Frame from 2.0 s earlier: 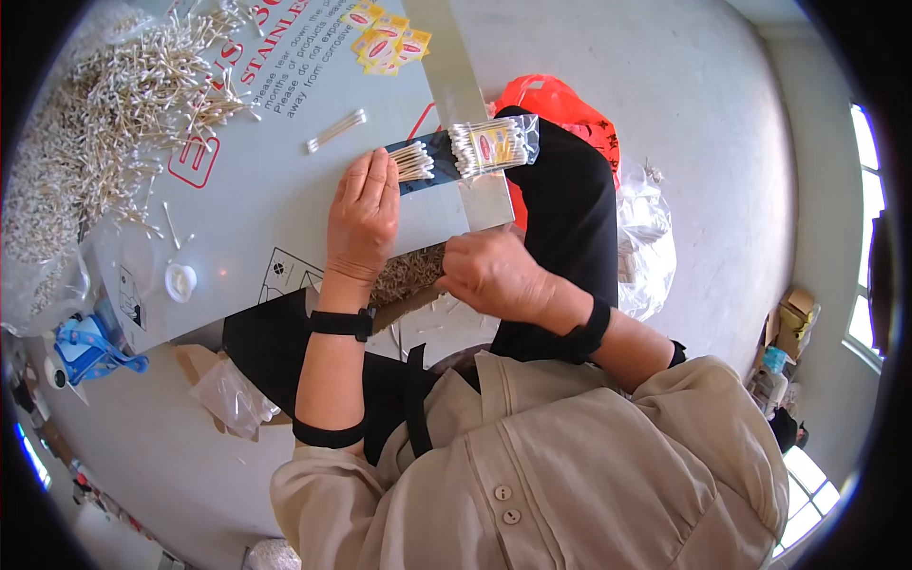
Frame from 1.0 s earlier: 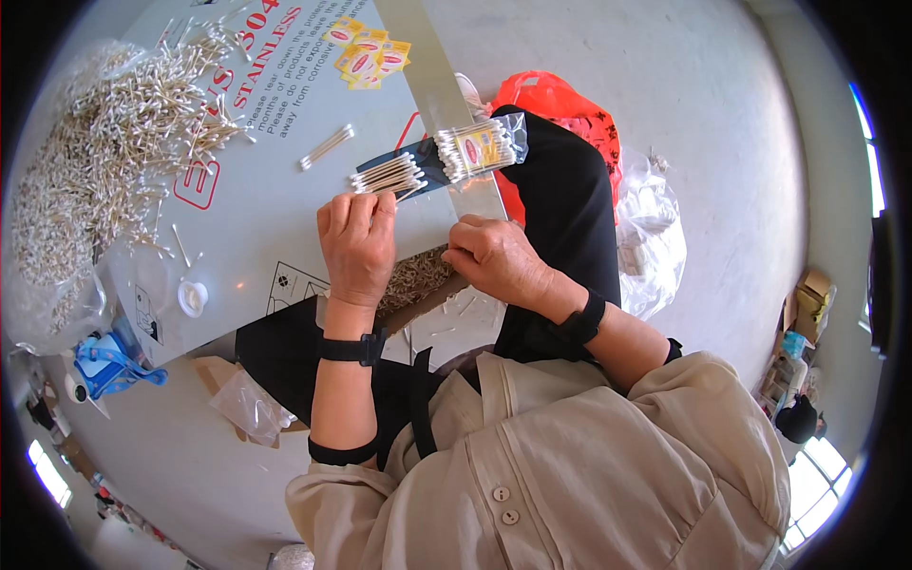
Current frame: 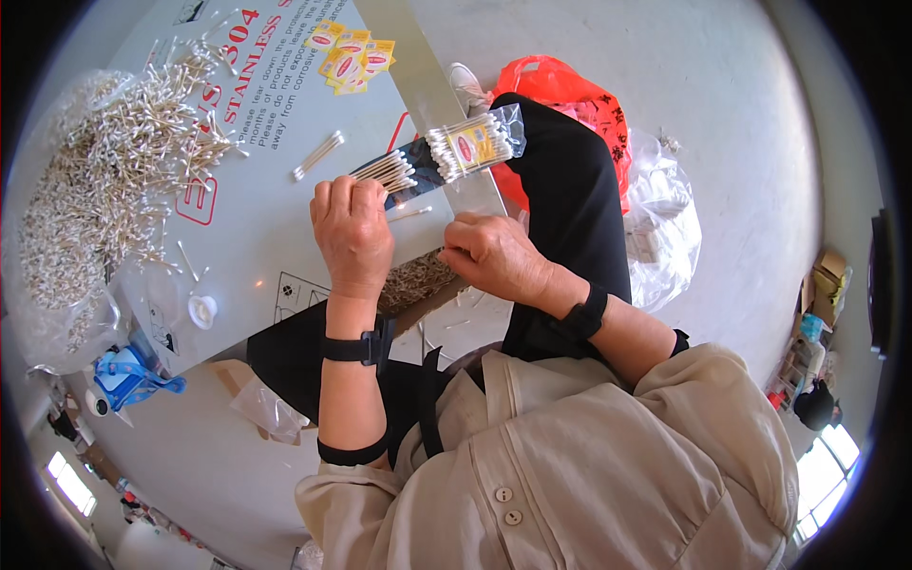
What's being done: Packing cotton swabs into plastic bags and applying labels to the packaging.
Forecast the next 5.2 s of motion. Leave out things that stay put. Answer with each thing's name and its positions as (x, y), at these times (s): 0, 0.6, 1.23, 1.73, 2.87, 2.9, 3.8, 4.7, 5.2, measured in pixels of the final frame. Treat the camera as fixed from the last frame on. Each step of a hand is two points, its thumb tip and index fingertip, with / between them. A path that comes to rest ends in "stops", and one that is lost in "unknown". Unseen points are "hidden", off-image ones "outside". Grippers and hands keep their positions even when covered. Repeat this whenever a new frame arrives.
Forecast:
left hand: (378, 193)/(379, 195) (381, 212)/(372, 188) (355, 178)/(350, 172) (326, 160)/(324, 156) (328, 156)/(327, 152) (334, 155)/(332, 151) (433, 211)/(383, 156) (346, 195)/(315, 172) (329, 184)/(301, 160)
right hand: (446, 254)/(460, 250) (449, 251)/(459, 246) (440, 236)/(450, 230) unknown

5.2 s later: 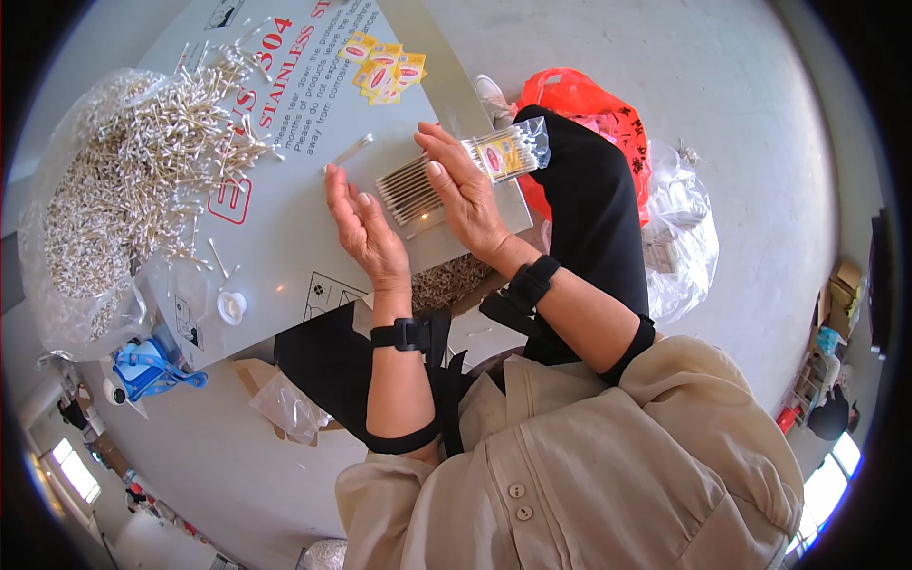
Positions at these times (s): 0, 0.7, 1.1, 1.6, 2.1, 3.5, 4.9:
left hand: (362, 191)/(334, 168) (422, 215)/(387, 162) (429, 198)/(379, 156) (406, 193)/(365, 158) (445, 216)/(407, 171) unknown
right hand: (428, 167)/(420, 137) (465, 194)/(460, 169) (444, 178)/(435, 145) (443, 167)/(432, 137) (461, 201)/(457, 194) (463, 201)/(455, 191) (451, 190)/(443, 176)

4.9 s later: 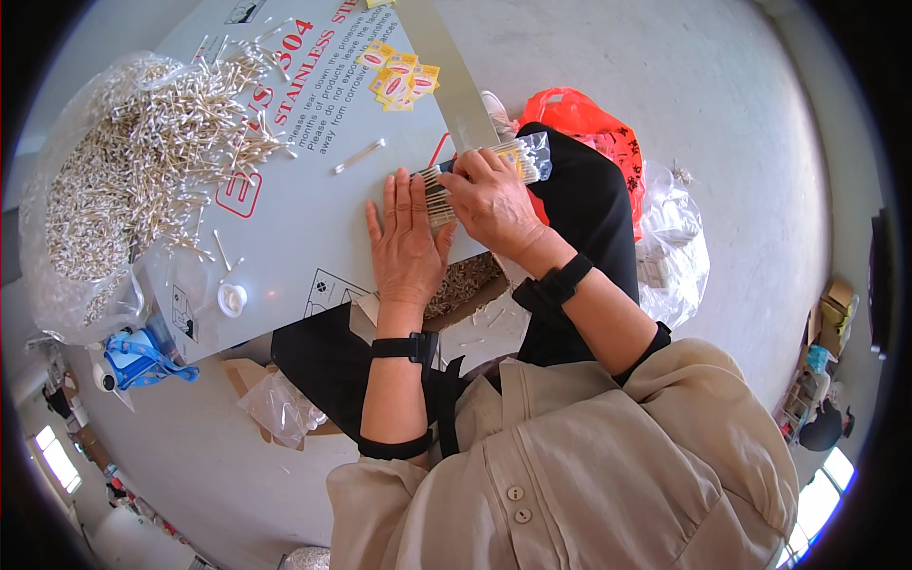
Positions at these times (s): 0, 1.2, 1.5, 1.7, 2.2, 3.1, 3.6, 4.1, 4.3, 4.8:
bunch of wooden cotton swabs: (428, 197) (426, 192) (428, 190) (427, 192) (429, 192) (432, 192) (441, 185) (454, 183) (459, 181) (461, 178)
right hand: (457, 197)/(449, 183) (470, 242)/(449, 199) (463, 257)/(445, 196) (461, 266)/(445, 197) (466, 202)/(463, 193) (482, 173)/(479, 132) unknown

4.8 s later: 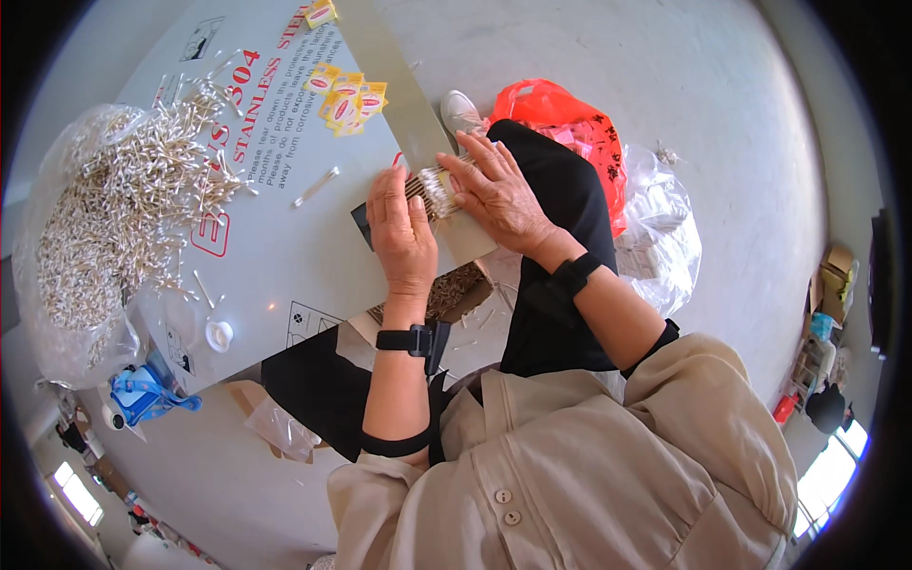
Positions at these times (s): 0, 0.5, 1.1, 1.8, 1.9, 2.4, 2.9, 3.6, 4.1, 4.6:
bunch of wooden cotton swabs: (422, 195) (414, 200) (417, 198) (414, 206) (414, 206) (414, 202) (428, 195) (428, 190) (441, 193) (451, 193)
left hand: (420, 199)/(391, 164) (422, 223)/(391, 169) (404, 185)/(385, 161) (370, 197)/(374, 196) (376, 194)/(382, 193) (385, 196)/(357, 164) (398, 180)/(388, 148) (423, 207)/(390, 175) (435, 199)/(429, 187) (445, 201)/(439, 193)

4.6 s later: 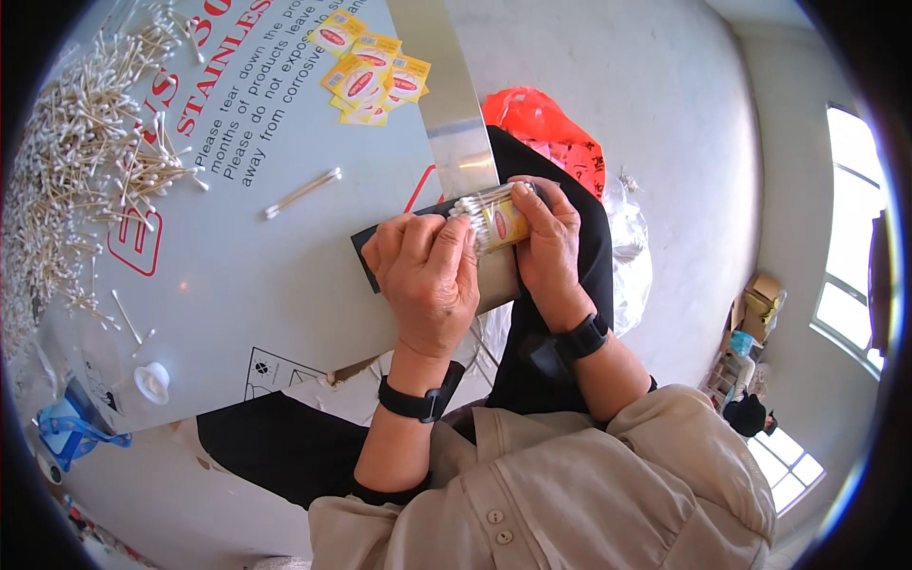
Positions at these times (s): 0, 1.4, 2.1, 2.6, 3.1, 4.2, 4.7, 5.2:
clear swab bag with yellow label: (497, 217) (485, 206) (481, 202) (483, 192) (490, 194) (498, 199) stops
left hand: (467, 233)/(464, 223) (463, 238)/(415, 176) (420, 233)/(400, 202) (412, 197)/(408, 186) (379, 178)/(388, 177) (374, 182)/(398, 176) (390, 181)/(410, 180) (395, 179)/(404, 173)
right hand: (519, 186)/(514, 182) (509, 206)/(516, 183) (485, 195)/(491, 177) (469, 195)/(482, 178) (480, 189)/(484, 175) (489, 194)/(489, 179) (498, 193)/(495, 181) (497, 195)/(491, 185)

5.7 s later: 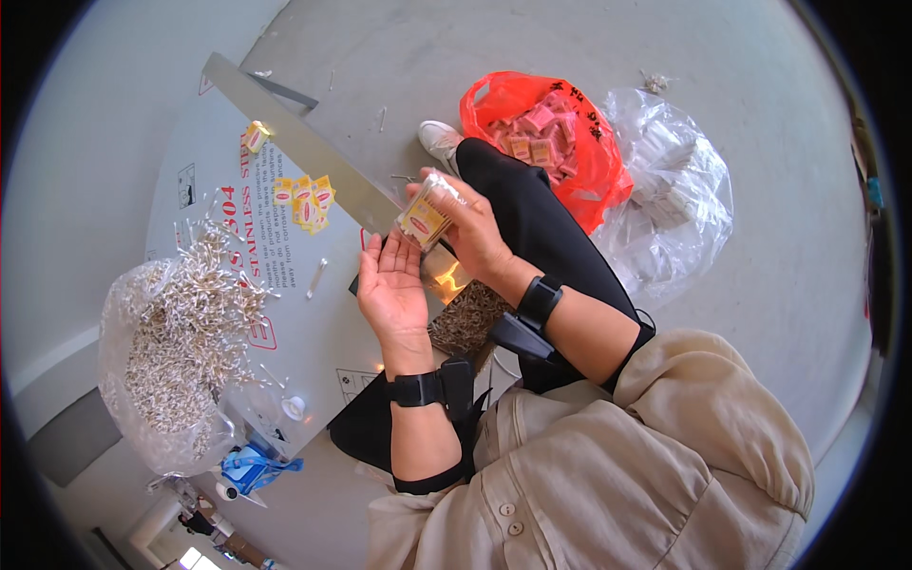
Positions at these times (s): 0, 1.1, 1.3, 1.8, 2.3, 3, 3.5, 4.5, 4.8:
clear swab bag with yellow label: (429, 211) (432, 284) (436, 306) (440, 311) (430, 298) (409, 297) (412, 298) (404, 308) (394, 305)
left hand: (354, 251)/(375, 233) (438, 317)/(428, 275) (455, 339)/(440, 298) (452, 324)/(437, 310) (421, 308)/(419, 305) (418, 297)/(412, 296) (416, 297)/(410, 299) (397, 316)/(389, 322) (390, 320)/(376, 311)
right hand: (427, 198)/(418, 180) (427, 239)/(414, 247) (426, 257)/(410, 266) (435, 273)/(425, 285) (437, 260)/(429, 278) (425, 303)/(423, 302) (426, 298)/(427, 300) (424, 298)/(425, 299) (421, 293)/(417, 294)

